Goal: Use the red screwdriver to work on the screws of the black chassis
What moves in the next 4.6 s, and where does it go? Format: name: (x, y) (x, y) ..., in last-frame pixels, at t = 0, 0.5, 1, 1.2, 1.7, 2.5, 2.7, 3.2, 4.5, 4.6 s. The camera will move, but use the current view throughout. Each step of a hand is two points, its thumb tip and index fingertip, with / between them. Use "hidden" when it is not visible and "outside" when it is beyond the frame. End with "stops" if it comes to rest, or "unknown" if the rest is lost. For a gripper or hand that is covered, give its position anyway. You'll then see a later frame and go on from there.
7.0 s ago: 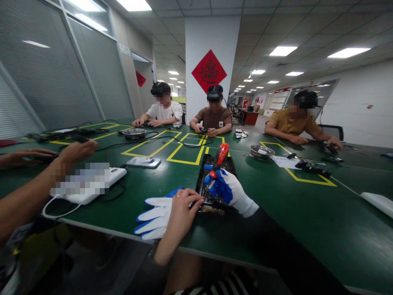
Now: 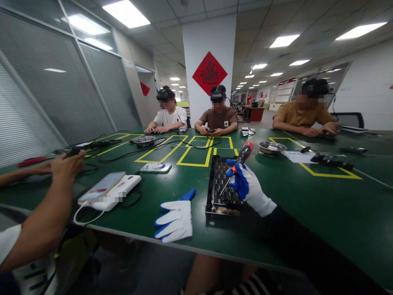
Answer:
red and black screwdriver: (239, 162) (239, 163) (241, 161) (240, 161) (239, 161) (236, 162) (235, 161) (234, 161) (229, 160) (234, 162)
right hand: (238, 165)/(231, 162) (239, 164)/(232, 161) (240, 164)/(232, 161) (240, 164)/(232, 162) (239, 165)/(231, 162) (230, 171)/(227, 169) (233, 167)/(227, 168) (232, 167)/(227, 167) (232, 171)/(226, 168) (229, 172)/(228, 170)

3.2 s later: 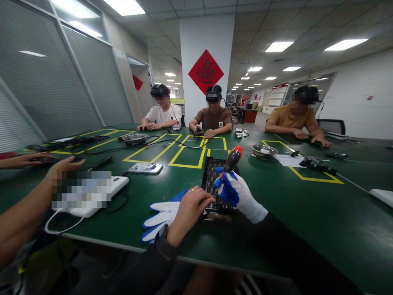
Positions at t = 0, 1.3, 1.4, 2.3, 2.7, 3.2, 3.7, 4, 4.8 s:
right hand: (226, 172)/(220, 172) (225, 176)/(219, 172) (223, 177)/(221, 175) (224, 176)/(216, 176) (225, 175)/(216, 174) (223, 176)/(217, 172) (220, 180)/(220, 178) (225, 175)/(216, 173) (224, 176)/(220, 177)

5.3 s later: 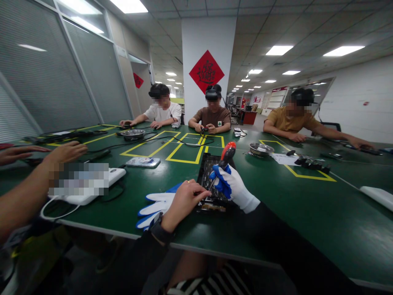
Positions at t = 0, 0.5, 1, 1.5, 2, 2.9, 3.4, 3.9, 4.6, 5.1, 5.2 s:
red and black screwdriver: (223, 161) (221, 160) (237, 157) (235, 157) (242, 154) (242, 155) (248, 175) (243, 187) (240, 178) stops
left hand: (210, 195)/(208, 196) (210, 194)/(208, 196) (204, 187)/(205, 187) (201, 188)/(199, 190) (205, 188)/(205, 185) (215, 182)/(213, 180) (206, 183)/(205, 183) (205, 184)/(207, 183) (204, 184)/(205, 186) stops
right hand: (218, 167)/(217, 169) (218, 166)/(216, 167) (232, 160)/(232, 160) (230, 160)/(230, 162) (236, 159)/(233, 159) (238, 159)/(234, 158) (243, 175)/(243, 166) (246, 179)/(239, 173) (207, 181)/(211, 186) (208, 184)/(209, 188) (208, 184)/(210, 189)

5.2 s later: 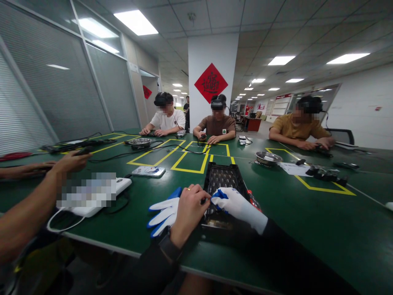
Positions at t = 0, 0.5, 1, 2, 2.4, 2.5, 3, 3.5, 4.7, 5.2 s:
red and black screwdriver: (253, 199) (253, 199) (253, 199) (253, 199) (253, 199) (253, 199) (253, 199) (253, 199) (253, 199) (255, 207)
left hand: (208, 200)/(210, 199) (209, 199)/(209, 200) (210, 198)/(210, 199) (211, 199)/(212, 199) (212, 199)/(212, 200) (213, 199)/(212, 200) (215, 201)/(216, 206) (221, 212)/(223, 212) (221, 211)/(226, 215) (197, 190)/(209, 197)
right hand: (215, 198)/(217, 203) (216, 196)/(218, 200) (216, 195)/(215, 195) (217, 198)/(216, 199) (217, 199)/(219, 200) (221, 197)/(224, 200) (233, 220)/(234, 219) (230, 217)/(227, 216) (244, 183)/(242, 181) (259, 199)/(248, 194)

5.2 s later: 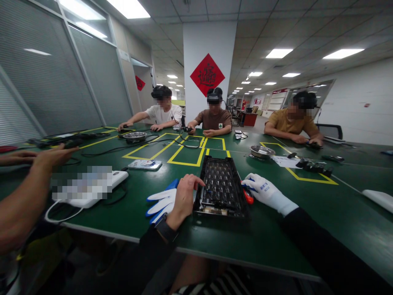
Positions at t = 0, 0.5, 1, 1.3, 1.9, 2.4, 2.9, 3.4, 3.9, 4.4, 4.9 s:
red and black screwdriver: (246, 193) (251, 195) (252, 164) (254, 158) (239, 156) (240, 156) (237, 153) stops
white and blue work glove: (163, 202) (167, 214) (168, 225) (171, 224) stops
left hand: (194, 180)/(204, 187) (186, 194)/(180, 200) (213, 150)/(209, 157) (210, 163)/(202, 163) (204, 165)/(202, 165) (223, 164)/(221, 173) (230, 182)/(221, 183) (230, 187)/(224, 187) (230, 187)/(224, 187) (230, 186)/(224, 187) (230, 184)/(225, 186)
right hand: (251, 189)/(242, 184) (255, 190)/(243, 187) (245, 160)/(245, 157) (247, 157)/(243, 158) (237, 157)/(233, 158) (239, 158)/(234, 156) (237, 160)/(231, 157) (236, 161)/(228, 160) (235, 162)/(229, 161) (235, 161)/(230, 161) (239, 161)/(231, 161)

